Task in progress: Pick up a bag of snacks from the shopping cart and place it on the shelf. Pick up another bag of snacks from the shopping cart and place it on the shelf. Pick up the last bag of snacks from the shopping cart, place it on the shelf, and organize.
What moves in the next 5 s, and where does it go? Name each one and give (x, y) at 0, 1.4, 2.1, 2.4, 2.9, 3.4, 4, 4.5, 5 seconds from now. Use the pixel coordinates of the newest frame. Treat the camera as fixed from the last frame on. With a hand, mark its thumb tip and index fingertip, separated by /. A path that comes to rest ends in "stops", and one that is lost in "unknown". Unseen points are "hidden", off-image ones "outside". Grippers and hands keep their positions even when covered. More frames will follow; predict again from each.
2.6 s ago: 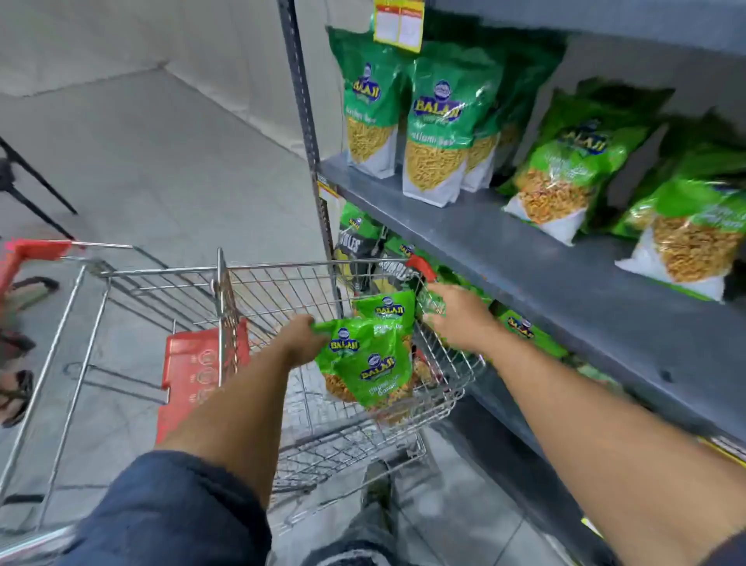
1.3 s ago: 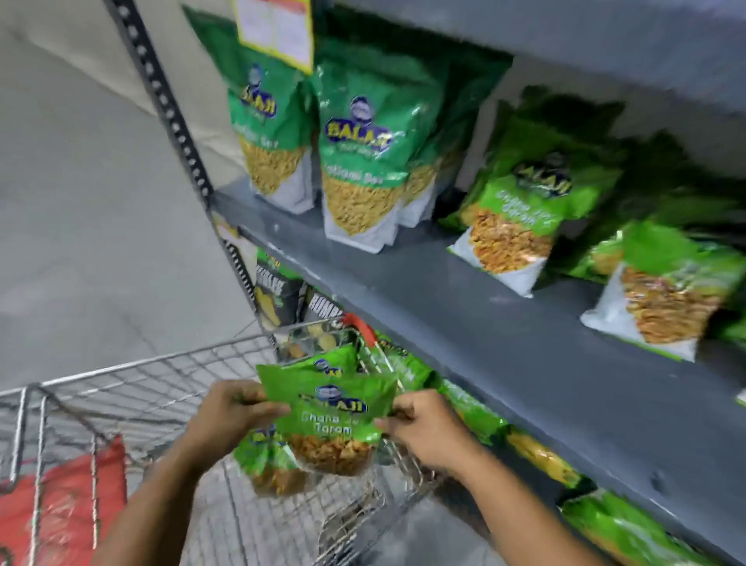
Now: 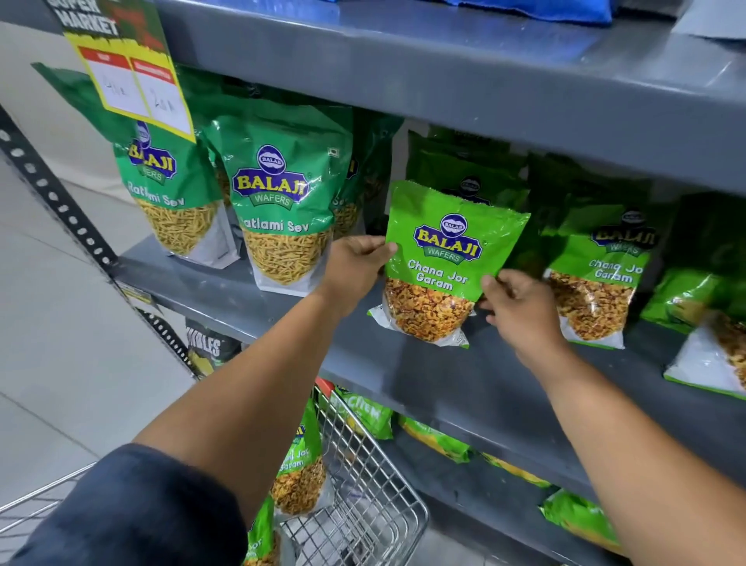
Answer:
green Balaji Chana Jor Garam bag: (261, 537) (238, 544) (358, 487) (562, 389) (617, 309) (600, 305) (593, 310) stops
left hand: (394, 251)/(400, 252) outside/(206, 560) (303, 505)/(309, 521) (494, 369)/(493, 406) (570, 283)/(551, 298) (555, 275)/(541, 291) (549, 340)/(544, 342) (241, 497)/(229, 501) (233, 497)/(229, 497)
right hand: (484, 276)/(477, 283) (269, 531)/(275, 515) (422, 466)/(416, 476) (655, 383)/(632, 384) (696, 298)/(676, 303) (686, 292)/(657, 291) (686, 346)/(701, 321) (370, 466)/(367, 437) (310, 465)/(302, 457)

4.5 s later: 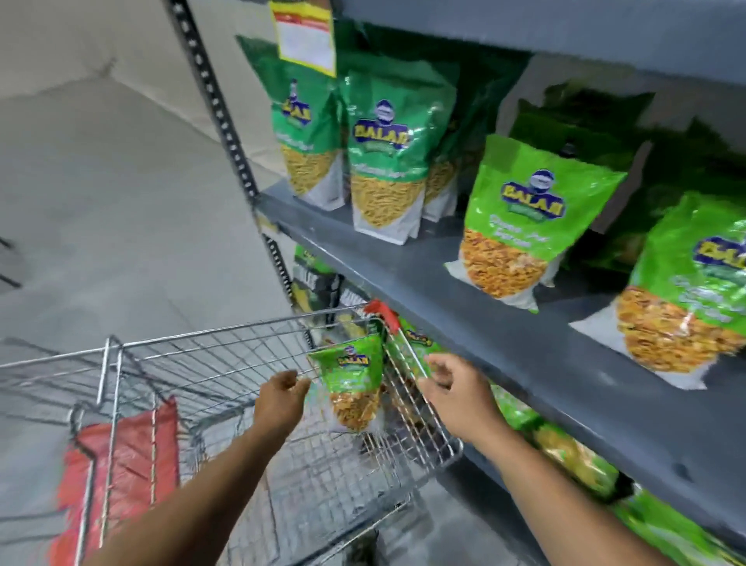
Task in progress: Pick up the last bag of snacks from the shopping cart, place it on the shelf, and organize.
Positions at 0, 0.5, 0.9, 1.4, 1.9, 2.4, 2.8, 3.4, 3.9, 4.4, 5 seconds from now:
green Balaji Chana Jor Garam bag: (352, 380) (352, 380) (353, 381) (342, 381) (588, 344) outside outside outside outside outside outside
left hand: (315, 380)/(306, 384) (307, 391)/(304, 393) (329, 390)/(334, 388) (321, 380)/(324, 383) (545, 323)/(547, 340) outside outside outside outside outside outside
right hand: (419, 381)/(421, 361) (370, 386)/(365, 378) (374, 386)/(380, 380) (362, 394)/(359, 392) (653, 379)/(644, 386) outside outside outside outside outside outside

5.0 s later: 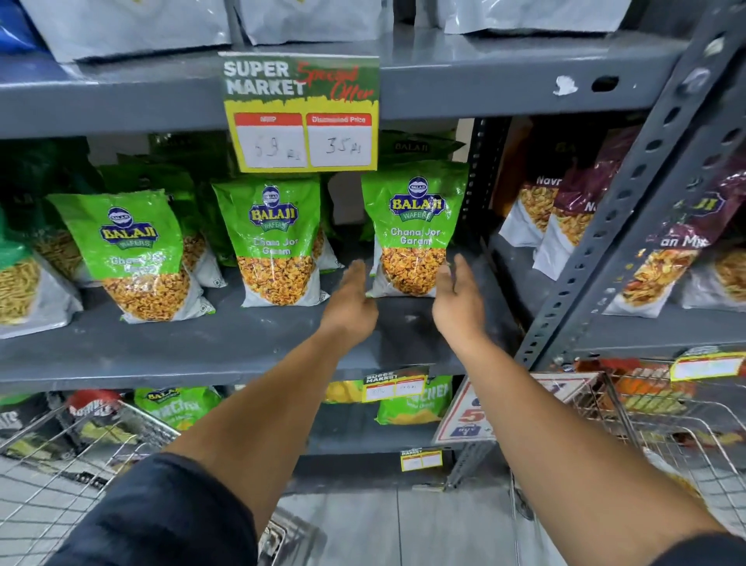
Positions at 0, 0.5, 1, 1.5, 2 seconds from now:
green Balaji Chana Jor Garam bag: (274, 240) (274, 240) (290, 242) stops
left hand: (365, 298)/(360, 258) (248, 309)/(243, 280) (258, 312)/(270, 279) (115, 341)/(102, 311) (128, 313)/(139, 296)
right hand: (444, 265)/(458, 254) (317, 280)/(329, 253) (309, 295)/(309, 277) (227, 316)/(222, 289) (171, 314)/(168, 294)

